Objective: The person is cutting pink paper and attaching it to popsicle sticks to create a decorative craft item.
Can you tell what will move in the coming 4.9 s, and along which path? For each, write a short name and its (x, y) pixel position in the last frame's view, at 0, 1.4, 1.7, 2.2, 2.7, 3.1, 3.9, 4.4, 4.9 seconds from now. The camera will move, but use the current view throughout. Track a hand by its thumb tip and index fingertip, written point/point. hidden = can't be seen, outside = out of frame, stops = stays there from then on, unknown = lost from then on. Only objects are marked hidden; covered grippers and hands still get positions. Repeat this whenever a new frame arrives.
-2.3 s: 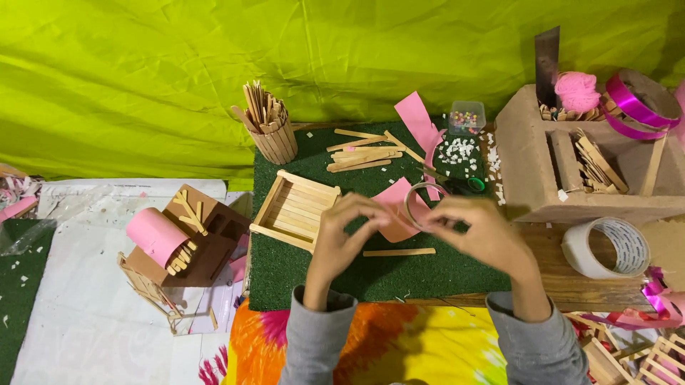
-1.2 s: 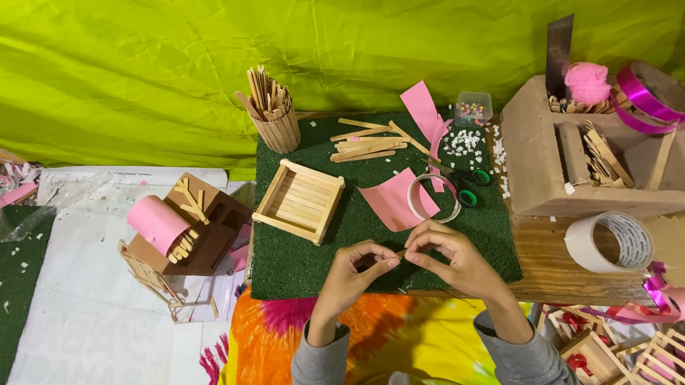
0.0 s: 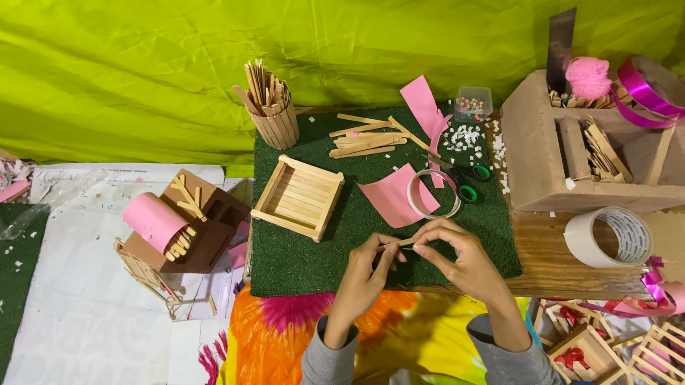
wooden popsicle stick: (410, 242) (411, 243) (418, 242) (419, 245) (420, 245) (430, 236) (367, 205) (359, 209) (357, 212)
square pink paper: (398, 197) (398, 197) (398, 197) (398, 197) (398, 197) (398, 197) (392, 211) stops
left hand: (395, 248)/(402, 248) (408, 246)/(401, 251) (407, 249)/(404, 252) (403, 251)/(407, 254) (401, 249)/(406, 253) (393, 232)/(388, 231) (364, 236)/(352, 214) (367, 246)/(358, 228) (367, 246)/(357, 229)
right hand: (416, 252)/(416, 249) (418, 249)/(424, 245) (421, 247)/(439, 230) (427, 250)/(430, 231) (438, 257)/(433, 227) (451, 230)/(451, 219) (366, 189)/(363, 167) (359, 200)/(353, 178) (357, 202)/(350, 180)

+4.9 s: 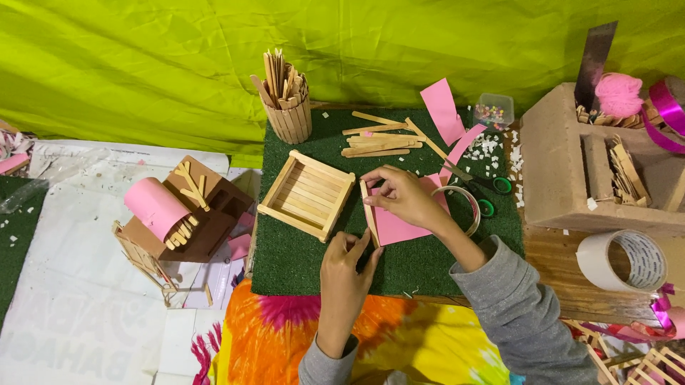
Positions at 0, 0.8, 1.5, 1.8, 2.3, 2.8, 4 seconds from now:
wooden popsicle stick: (369, 214) (369, 214) (368, 214) (368, 213) (368, 213) (367, 215) (375, 187)
square pink paper: (404, 214) (404, 214) (404, 214) (404, 214) (404, 214) (403, 213) (414, 194)
left hand: (377, 250)/(368, 231) (378, 250)/(368, 231) (378, 249)/(368, 232) (378, 250)/(369, 232) (379, 250)/(369, 230) (395, 248)/(374, 235) (403, 218)/(381, 199)
right hand: (369, 203)/(364, 181) (368, 204)/(362, 183) (367, 204)/(363, 183) (367, 205)/(363, 184) (368, 205)/(364, 183) (368, 207)/(373, 177) (424, 144)/(419, 130)

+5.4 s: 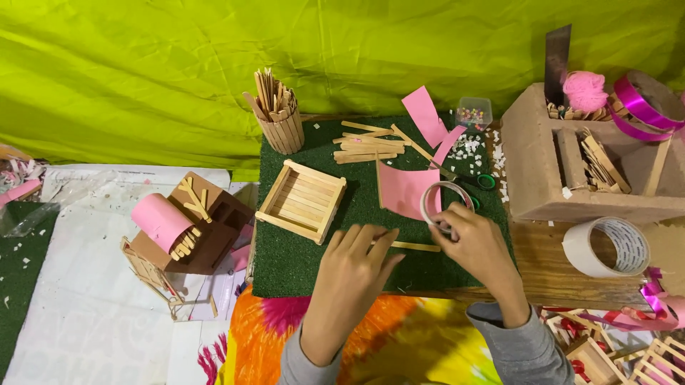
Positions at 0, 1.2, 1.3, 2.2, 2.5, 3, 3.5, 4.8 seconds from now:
thin white tape roll: (446, 207) (433, 188) (433, 187) (411, 200) (413, 197) (412, 202) (408, 209) (408, 213)
green-handled scissors: (468, 184) (468, 184) (468, 184) (468, 184) (468, 184) (468, 184) (466, 190) (470, 219)
left hand: (397, 255)/(393, 231) (411, 185)/(417, 166) (413, 188)/(417, 158) (407, 172)/(406, 164) (406, 171)/(409, 159) (417, 201)/(418, 165) (411, 215)/(415, 178) (405, 224)/(419, 184)
right hand: (435, 229)/(438, 221) (441, 207)/(427, 203) (440, 206)/(429, 204) (418, 224)/(418, 226) (413, 226)/(418, 229) (432, 228)/(424, 215) (472, 203)/(483, 190) (474, 238)/(471, 222)

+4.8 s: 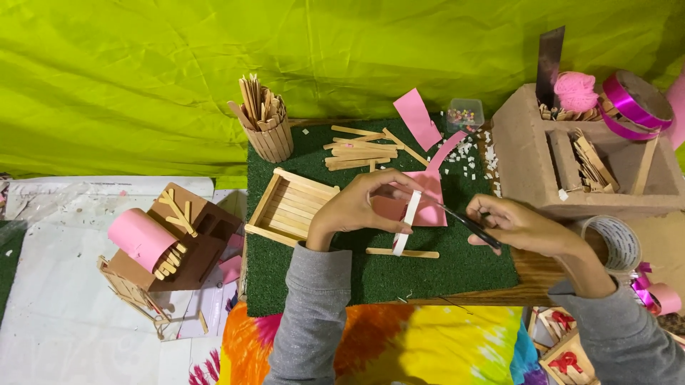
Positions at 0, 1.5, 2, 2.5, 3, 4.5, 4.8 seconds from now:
wooden popsicle stick: (402, 252) (402, 252) (402, 252) (402, 252) (402, 252) (405, 254) (411, 211)
thin white tape roll: (407, 222) (408, 227) (406, 232) (425, 210) (419, 193) stops
green-handled scissors: (467, 222) (457, 216) (473, 200) (469, 204) (493, 200) stops
left hand: (404, 234)/(418, 192) (408, 241)/(423, 195) (405, 241)/(417, 178) (406, 232)/(411, 168) (404, 214)/(399, 153) (378, 153)/(397, 146) (398, 168)/(407, 166)
right hand: (473, 243)/(469, 227) (481, 238)/(481, 217) (484, 230)/(503, 189) (469, 227)/(485, 205) (432, 196)/(430, 182) (422, 260)/(421, 243) (437, 215)/(429, 197)

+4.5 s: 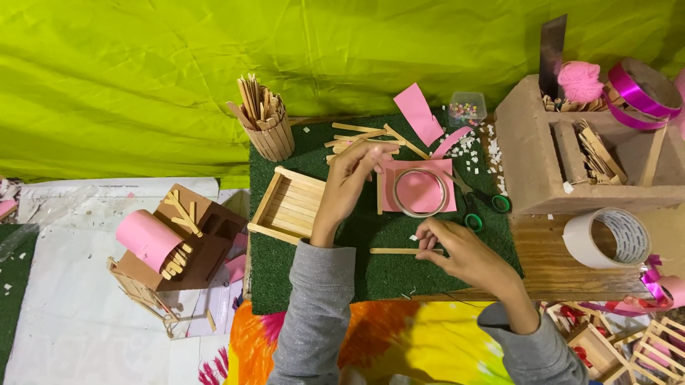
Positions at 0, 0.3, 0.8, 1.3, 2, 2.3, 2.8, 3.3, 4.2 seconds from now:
wooden popsicle stick: (406, 251) (410, 208) (413, 163) (398, 144) (414, 152) stops
left hand: (376, 150)/(395, 143) (396, 165)/(405, 163) (392, 170)/(401, 164) (376, 157)/(384, 150) (392, 170)/(399, 158) (393, 170)/(398, 154) (389, 173)/(398, 159) (396, 172)/(401, 163) (400, 168)/(405, 165)
right hand: (423, 257)/(422, 240) (437, 212)/(428, 194) (426, 163)/(428, 145) (428, 142)/(427, 141) (405, 166)/(404, 166) (408, 165)/(407, 165) (411, 164)/(410, 166) (410, 164)/(409, 165) (411, 160)/(420, 167)

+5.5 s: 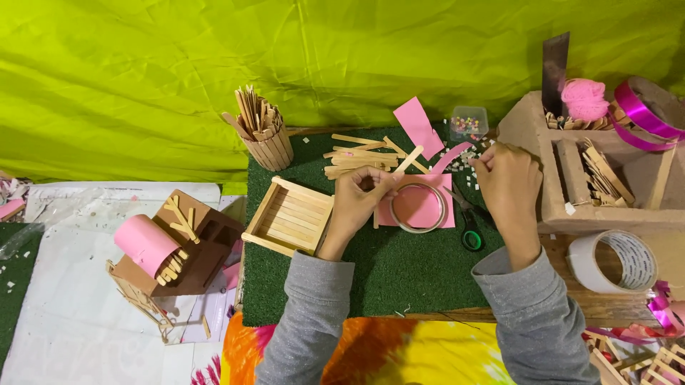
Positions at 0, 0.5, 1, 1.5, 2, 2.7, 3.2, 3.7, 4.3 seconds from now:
wooden popsicle stick: (406, 164) (407, 163) (419, 169) (412, 169) (414, 160) (416, 161) (414, 164) (416, 169) (413, 176)
left hand: (394, 180)/(393, 180) (395, 179)/(395, 177) (401, 186)/(407, 178) (400, 184)/(406, 173) (401, 187)/(405, 176) (402, 186)/(407, 177) (403, 190)/(404, 181) stops
right hand: (474, 165)/(486, 167) (431, 163)/(428, 162) (427, 162)/(440, 136) (410, 167)/(412, 158) (411, 172)/(406, 167) (410, 171)/(412, 168) (413, 174)/(410, 168) (414, 177)/(409, 173) (418, 177)/(414, 173)

